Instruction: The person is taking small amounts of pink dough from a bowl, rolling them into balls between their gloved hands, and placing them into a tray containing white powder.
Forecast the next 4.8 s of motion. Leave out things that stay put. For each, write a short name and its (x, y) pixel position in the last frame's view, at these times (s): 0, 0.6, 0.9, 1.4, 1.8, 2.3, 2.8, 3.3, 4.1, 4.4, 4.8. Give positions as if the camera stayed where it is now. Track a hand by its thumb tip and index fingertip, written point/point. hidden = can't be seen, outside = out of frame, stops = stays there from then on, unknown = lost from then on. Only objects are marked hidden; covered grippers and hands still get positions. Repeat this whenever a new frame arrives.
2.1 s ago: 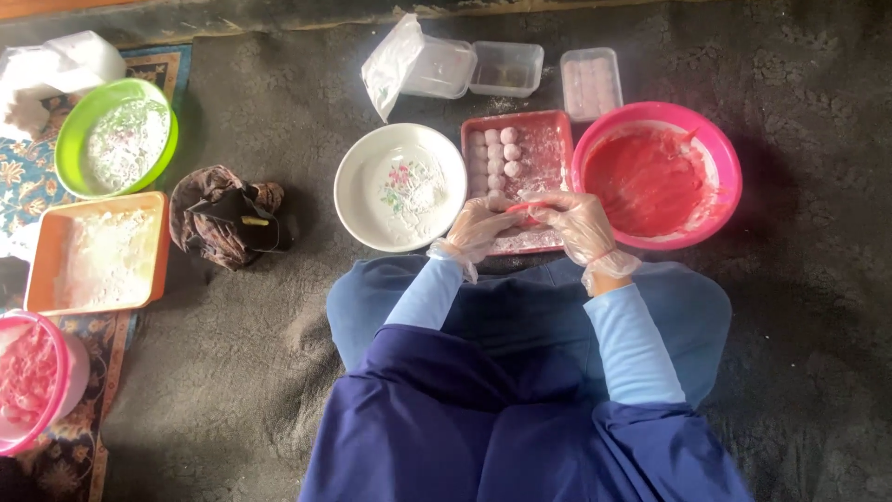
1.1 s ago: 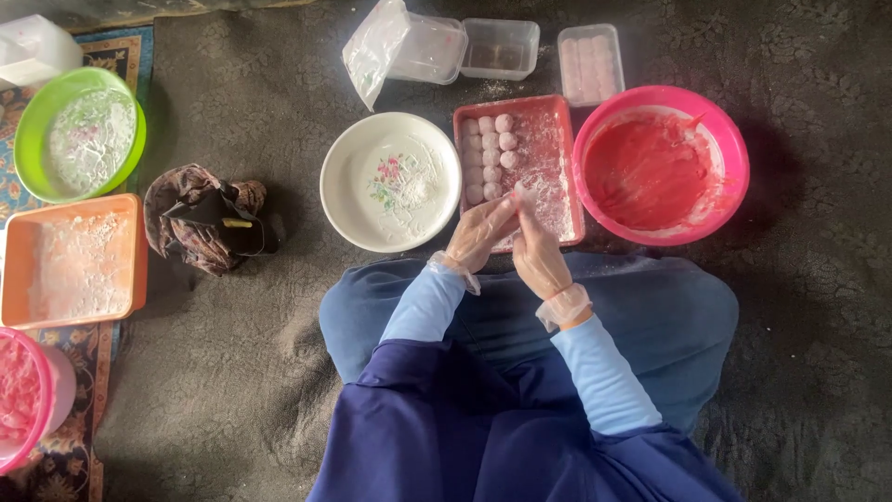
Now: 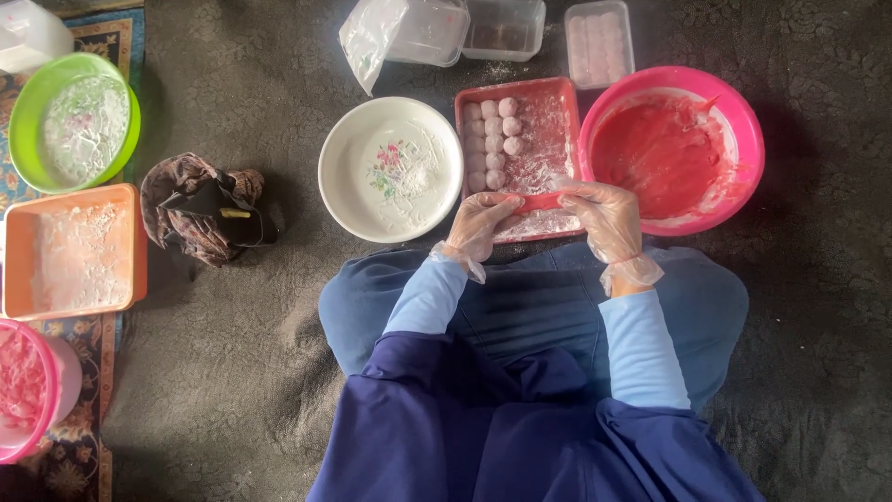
small piece of pink dough: (541, 201) (540, 193) (514, 189) (511, 190) (517, 195) (534, 195) (543, 192) (508, 190) (522, 196) (535, 198) (547, 203)
left hand: (524, 196)/(521, 194) (525, 192)/(522, 184) (528, 189)/(522, 176) (518, 188)/(518, 184) (529, 193)/(526, 186) (522, 187)/(515, 184) (521, 189)/(516, 183) (527, 191)/(520, 176) (524, 192)/(517, 187) (520, 194)/(512, 189) (519, 201)/(511, 196)
right hand: (560, 198)/(560, 182) (553, 189)/(554, 176) (524, 213)/(515, 173) (524, 195)/(529, 164) (514, 203)/(506, 182) (554, 197)/(556, 175) (566, 183)/(574, 167) (519, 216)/(514, 168) (526, 200)/(529, 182) (551, 200)/(558, 180) (565, 200)/(575, 179)

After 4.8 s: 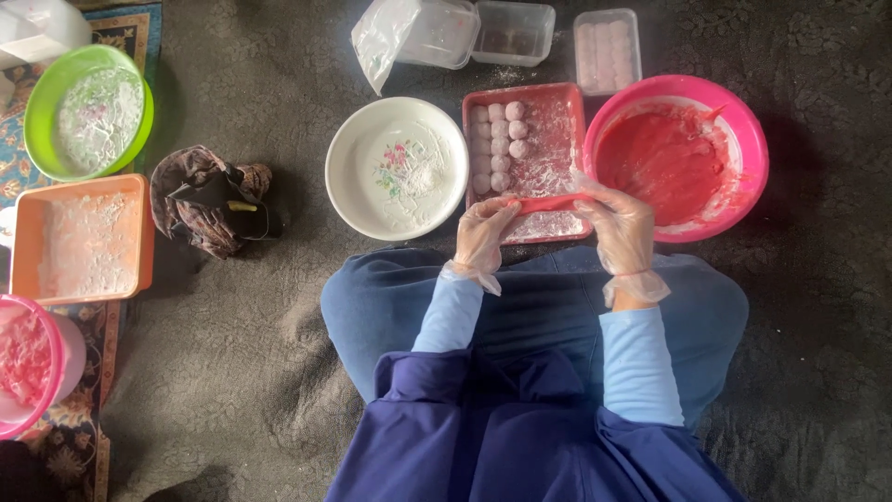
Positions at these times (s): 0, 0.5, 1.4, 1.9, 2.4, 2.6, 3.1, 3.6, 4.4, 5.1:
small piece of pink dough: (548, 204) (533, 206) hidden hidden (538, 236) (526, 252) (535, 226) (532, 247) (534, 237) (544, 235)
left hand: (521, 201)/(513, 196) (538, 207)/(531, 192) (501, 215)/(549, 194) (462, 220)/(527, 191) (451, 225)/(522, 190) (456, 223)/(520, 190) (482, 223)/(554, 178) (462, 216)/(546, 189) (455, 223)/(522, 190) (473, 223)/(551, 194)
right hand: (566, 201)/(576, 181) (543, 230)/(541, 187) (498, 232)/(506, 180) (507, 294)/(512, 235) (525, 252)/(540, 191) (515, 301)/(530, 236) (517, 234)/(537, 173) (572, 277)/(581, 205) (519, 253)/(542, 193) (531, 239)/(547, 178)

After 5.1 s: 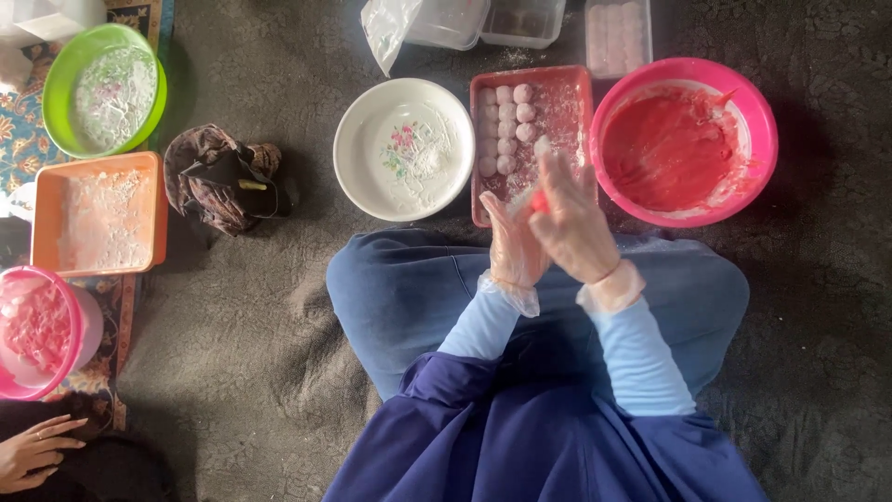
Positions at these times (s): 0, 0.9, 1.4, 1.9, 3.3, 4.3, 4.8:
small piece of pink dough: (539, 202) (537, 218) (536, 227) (539, 238) (531, 232) (504, 230) (528, 200)
left hand: (470, 189)/(549, 164) (464, 194)/(536, 160) (474, 191)/(544, 162) (478, 188)/(562, 159) (470, 189)/(547, 162) (457, 194)/(527, 165) (453, 198)/(529, 170)
right hand: (526, 205)/(543, 144) (498, 278)/(509, 188) (520, 297)/(544, 212) (562, 250)/(555, 216) (542, 315)/(541, 227) (505, 312)/(504, 231) (511, 218)/(530, 158)

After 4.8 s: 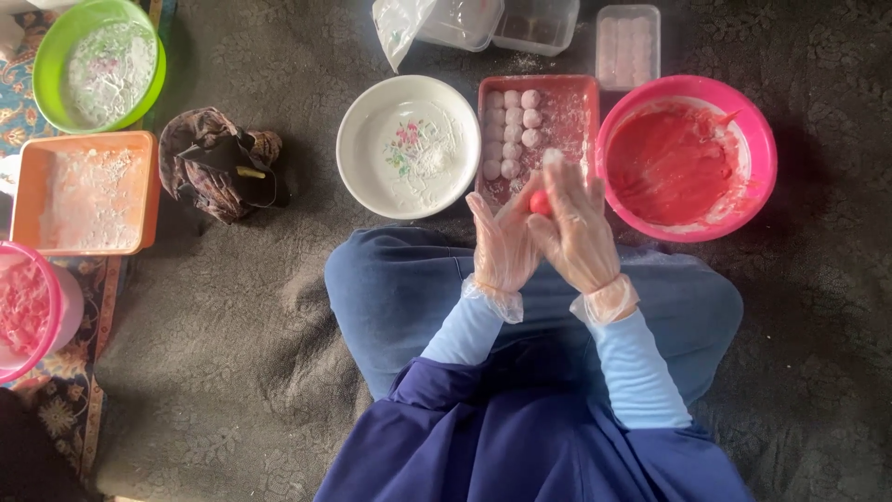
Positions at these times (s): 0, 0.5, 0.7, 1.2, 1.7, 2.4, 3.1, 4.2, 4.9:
small piece of pink dough: (541, 204) (514, 233) (529, 231) (502, 189) (449, 152) (427, 145) (441, 149) (425, 141) (417, 144)
left hand: (465, 198)/(542, 174) (462, 192)/(533, 169) (466, 191)/(533, 168) (380, 143)/(434, 124) (340, 127)/(384, 123) (366, 121)/(387, 126) (452, 144)/(436, 135) (419, 136)/(429, 139) (435, 144)/(428, 144)
right hand: (523, 221)/(546, 162) (508, 292)/(522, 232) (520, 256)/(535, 217) (509, 182)/(502, 175) (453, 156)/(454, 146) (448, 139)/(446, 126) (554, 178)/(547, 158) (550, 175)/(541, 155) (548, 175)/(540, 154)

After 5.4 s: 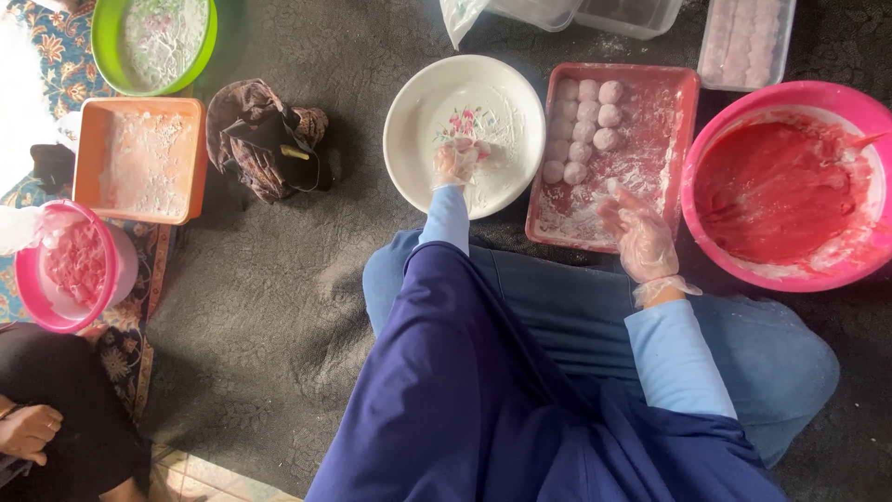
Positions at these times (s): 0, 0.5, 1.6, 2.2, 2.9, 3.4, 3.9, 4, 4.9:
left hand: (479, 149)/(471, 144) (506, 158)/(494, 152) (503, 161)/(493, 150) (499, 159)/(486, 150) (468, 153)/(461, 152) (470, 154)/(465, 149) stops
right hand: (624, 215)/(618, 187) (622, 216)/(617, 187) (623, 214)/(619, 184) (598, 214)/(599, 193) (504, 159)/(498, 155) (489, 168)/(492, 181) (488, 165)/(499, 175) (484, 177)/(493, 184) (485, 184)/(496, 192)

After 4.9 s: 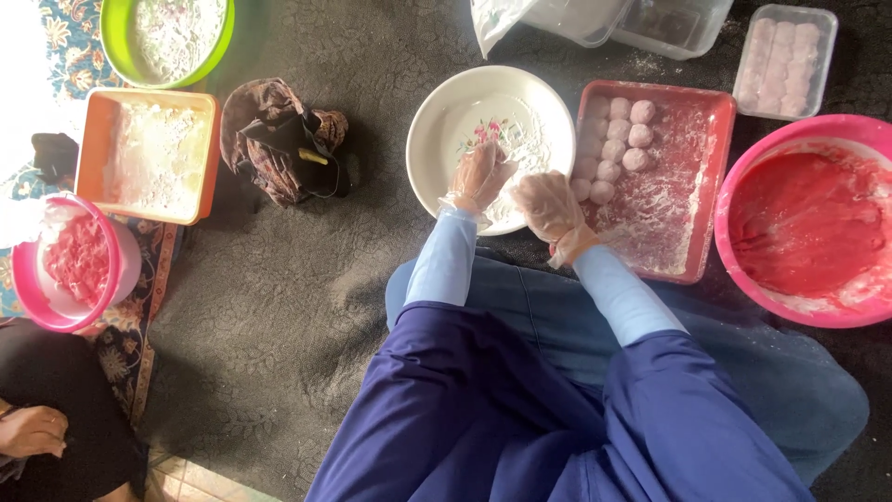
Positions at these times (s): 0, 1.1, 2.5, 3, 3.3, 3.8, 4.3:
right hand: (520, 197)/(530, 205) (526, 177)/(538, 178) (529, 163)/(534, 156) (637, 174)/(648, 162) (635, 189)/(653, 170) (627, 176)/(637, 171) (721, 188)/(727, 178)

